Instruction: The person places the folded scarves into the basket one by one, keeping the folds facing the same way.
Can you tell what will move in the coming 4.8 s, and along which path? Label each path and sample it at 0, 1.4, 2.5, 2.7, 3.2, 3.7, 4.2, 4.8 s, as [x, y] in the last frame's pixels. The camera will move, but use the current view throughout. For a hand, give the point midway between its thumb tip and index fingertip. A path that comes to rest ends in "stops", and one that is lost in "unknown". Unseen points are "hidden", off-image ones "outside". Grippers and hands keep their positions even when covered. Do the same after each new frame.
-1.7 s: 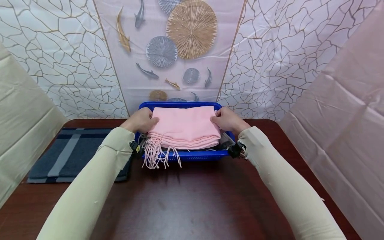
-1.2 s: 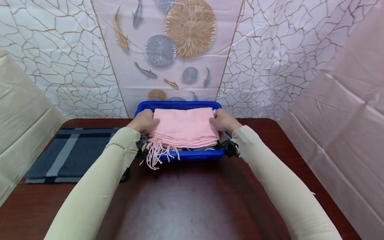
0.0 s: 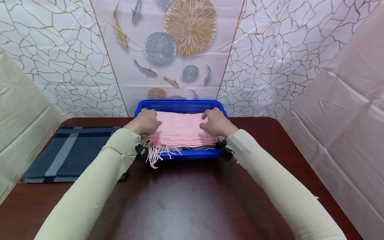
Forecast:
left hand: [163, 123] [177, 148] [161, 140] [150, 138] [123, 135] [101, 131] [81, 130] [73, 133]
right hand: [205, 123] [197, 145] [195, 140] [192, 141] [184, 149] [169, 155] [151, 159] [129, 165]

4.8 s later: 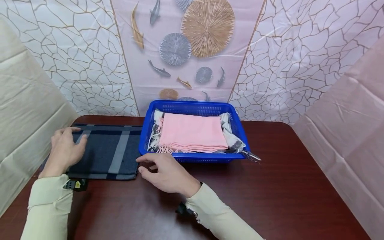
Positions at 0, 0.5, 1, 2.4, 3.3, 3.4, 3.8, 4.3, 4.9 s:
dark blue-gray plaid scarf: [98, 151] [98, 151] [98, 151] [99, 149] [96, 150] [96, 149] [92, 150] [90, 149] [85, 146]
left hand: [87, 131] [79, 138] [73, 144] [63, 152] [63, 145] [62, 145] [61, 144] [57, 142] [50, 138]
right hand: [141, 165] [129, 167] [128, 162] [133, 156] [129, 149] [129, 149] [125, 146] [121, 145] [118, 142]

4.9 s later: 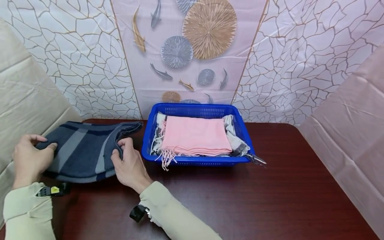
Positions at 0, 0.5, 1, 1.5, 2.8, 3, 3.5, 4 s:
dark blue-gray plaid scarf: [86, 151] [87, 150] [87, 147] [93, 144] [113, 139] [119, 137] [135, 135] [152, 132]
left hand: [53, 142] [55, 138] [55, 137] [57, 132] [81, 126] [88, 123] [103, 118] [121, 115]
right hand: [120, 146] [122, 142] [124, 139] [131, 134] [158, 130] [164, 128] [178, 126] [195, 123]

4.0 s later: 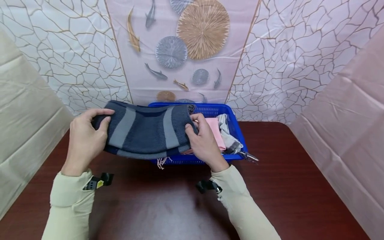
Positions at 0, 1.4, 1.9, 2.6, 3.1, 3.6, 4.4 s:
dark blue-gray plaid scarf: [148, 131] [191, 123] [193, 129] [192, 131] stops
left hand: [116, 114] [166, 117] [168, 124] [164, 134] [170, 140] [172, 143] [172, 145]
right hand: [190, 122] [229, 117] [232, 123] [231, 133] [219, 139] [221, 140] [220, 144]

